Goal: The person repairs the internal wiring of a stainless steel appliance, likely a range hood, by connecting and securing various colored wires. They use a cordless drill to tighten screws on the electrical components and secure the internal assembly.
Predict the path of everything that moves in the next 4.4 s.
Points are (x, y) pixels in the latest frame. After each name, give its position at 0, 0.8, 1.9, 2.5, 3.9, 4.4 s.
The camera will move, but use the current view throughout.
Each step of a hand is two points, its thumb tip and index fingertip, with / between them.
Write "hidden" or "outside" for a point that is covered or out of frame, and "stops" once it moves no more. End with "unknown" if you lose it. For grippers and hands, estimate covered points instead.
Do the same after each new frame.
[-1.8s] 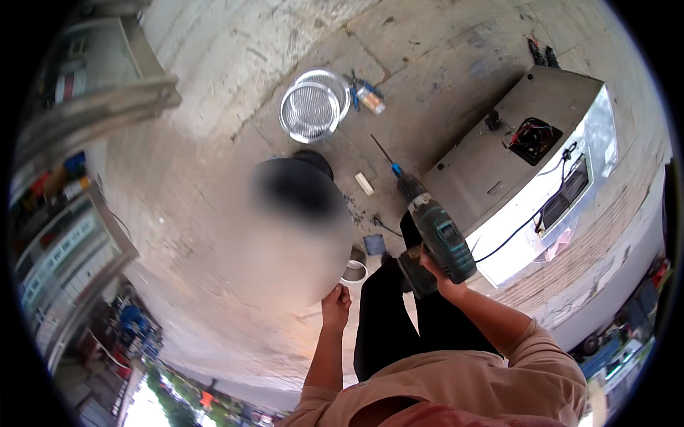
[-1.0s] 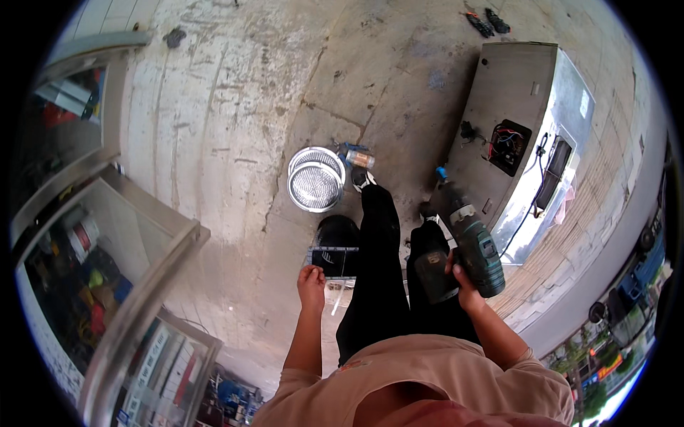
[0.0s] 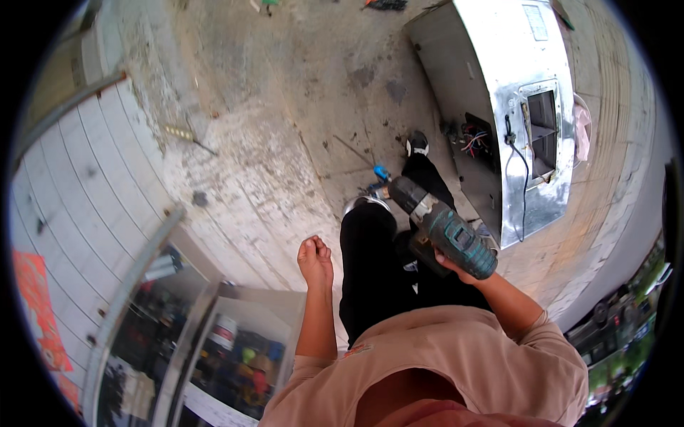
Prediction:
teal and black cordless drill: (446, 230) (358, 239) (395, 208) (412, 206) (425, 205) (428, 202)
left hand: (309, 238)/(316, 237) (349, 68)/(352, 79) (477, 171)/(471, 175) (458, 190)/(460, 190) (453, 161)/(449, 164) (454, 155)/(450, 158)
right hand: (435, 255)/(434, 241) (339, 253)/(359, 227) (396, 207)/(402, 198) (401, 202)/(404, 197) (413, 198)/(419, 198) (413, 197)/(420, 197)

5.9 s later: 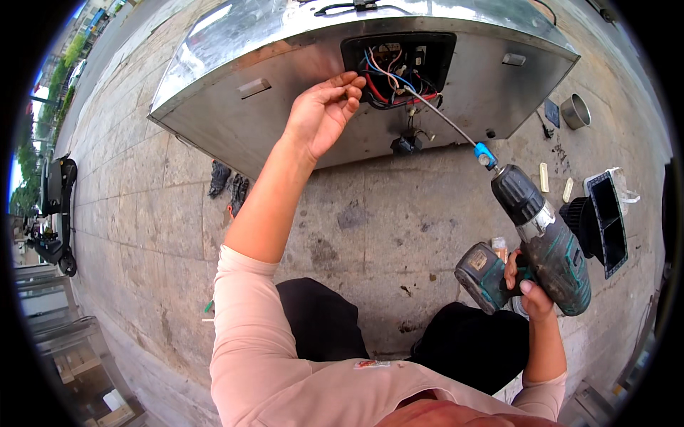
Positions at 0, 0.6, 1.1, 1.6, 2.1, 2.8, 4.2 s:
teal and black cordless drill: (546, 243) (514, 232) (503, 220) (493, 215) (486, 223) (488, 226) (497, 219)
left hand: (340, 84)/(351, 74) (337, 84)/(353, 73) (338, 82)/(354, 73) (342, 81)/(356, 72) (333, 74)/(357, 72) (337, 74)/(350, 78) (323, 64)/(356, 75)
right hand: (524, 287)/(516, 255) (493, 273)/(487, 257) (481, 259)/(477, 246) (467, 254)/(465, 242) (462, 255)/(464, 245) (465, 259)/(466, 248) (470, 246)/(467, 236)

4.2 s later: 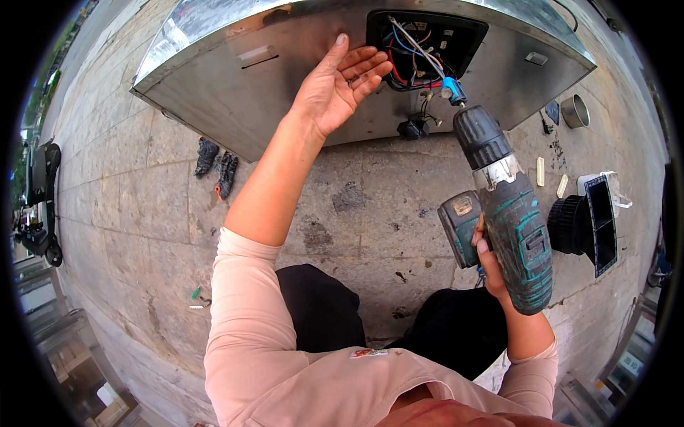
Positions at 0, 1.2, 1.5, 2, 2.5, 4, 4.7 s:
teal and black cordless drill: (512, 218) (503, 207) (520, 199) (527, 240) (515, 232) (462, 236) (457, 238)
left hand: (338, 36)/(372, 52) (335, 37)/(367, 48) (342, 57)/(369, 50) (353, 74)/(366, 58) (357, 78)/(367, 82) (377, 93)/(391, 95) (377, 84)/(393, 93)
right hand: (483, 243)/(481, 233) (483, 244)/(486, 227) (490, 246)/(494, 227) (499, 274)/(498, 259) (494, 267)/(490, 251) (441, 251)/(440, 245) (436, 249)/(439, 239)

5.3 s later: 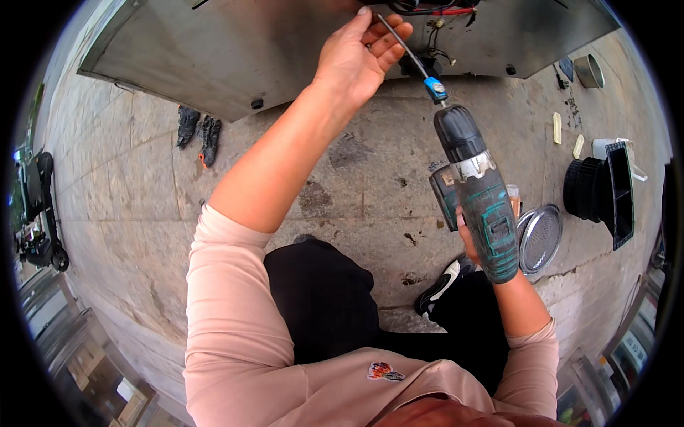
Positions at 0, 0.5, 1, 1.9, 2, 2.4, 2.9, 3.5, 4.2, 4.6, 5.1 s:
teal and black cordless drill: (482, 202) (532, 209) (551, 168) (538, 159) (540, 156) (556, 179) (546, 193) (539, 178) (529, 179) (535, 181) (523, 182)
left hand: (358, 11)/(380, 18) (357, 15)/(369, 14) (362, 14)/(369, 14) (356, 5)/(360, 6) (360, 9)/(365, 10) (389, 38)/(393, 35) (409, 11)/(418, 25) outside/(406, 8) outside/(406, 9) outside/(413, 7) outside/(403, 0)
right hand: (470, 218)/(469, 203) (516, 234)/(514, 217) (529, 190)/(529, 173) (519, 182)/(522, 167) (519, 183)/(519, 171) (536, 202)/(533, 195) (523, 220)/(523, 210) (520, 208)/(518, 198) (510, 210)/(509, 197) (516, 213)/(511, 189) (509, 202)/(510, 192)

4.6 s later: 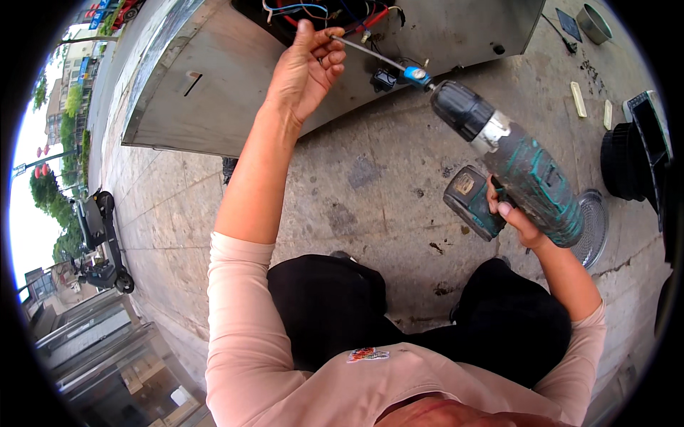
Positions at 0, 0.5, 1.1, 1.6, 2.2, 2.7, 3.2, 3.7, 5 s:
teal and black cordless drill: (519, 165) (521, 170) (508, 161) (489, 160) (485, 154) (484, 149) (514, 140) (536, 167) (517, 176)
left hand: (303, 24)/(338, 35) (280, 25)/(335, 30) (283, 25)/(336, 29) (288, 24)/(333, 30) (287, 24)/(330, 30) (288, 26)/(325, 31) (346, 128)/(355, 125) (293, 75)/(301, 68) (293, 87)/(308, 78)
right hand: (500, 208)/(494, 181) (509, 196)/(505, 185) (498, 199)/(493, 182) (501, 168)/(485, 156) (478, 172)/(481, 150) (481, 165)/(481, 147) (498, 175)/(504, 156) (526, 198)/(522, 185) (495, 219)/(491, 202)

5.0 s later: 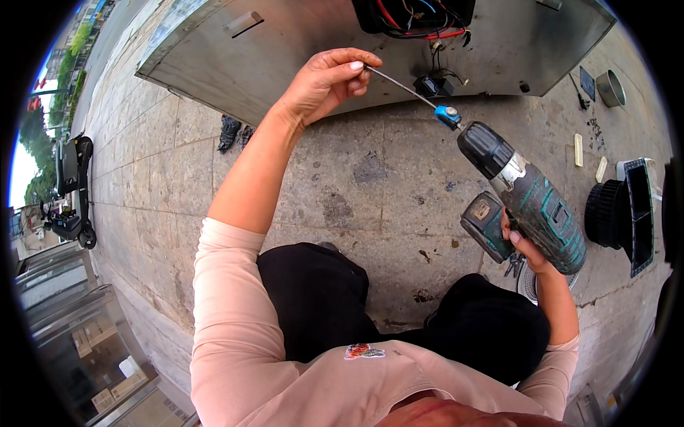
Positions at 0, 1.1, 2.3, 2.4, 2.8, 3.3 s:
teal and black cordless drill: (531, 203) (474, 192) (456, 181) (457, 181) (463, 179) (533, 214)
left hand: (361, 65)/(377, 62) (389, 38)/(401, 44) (363, 47)/(371, 50) (363, 47)/(371, 50) (363, 50)/(372, 52) (350, 61)/(352, 59)
right hand: (506, 236)/(506, 221) (476, 193)/(473, 182) (471, 180)/(458, 173) (476, 179)/(460, 175) (486, 179)/(464, 176) (514, 240)/(516, 222)

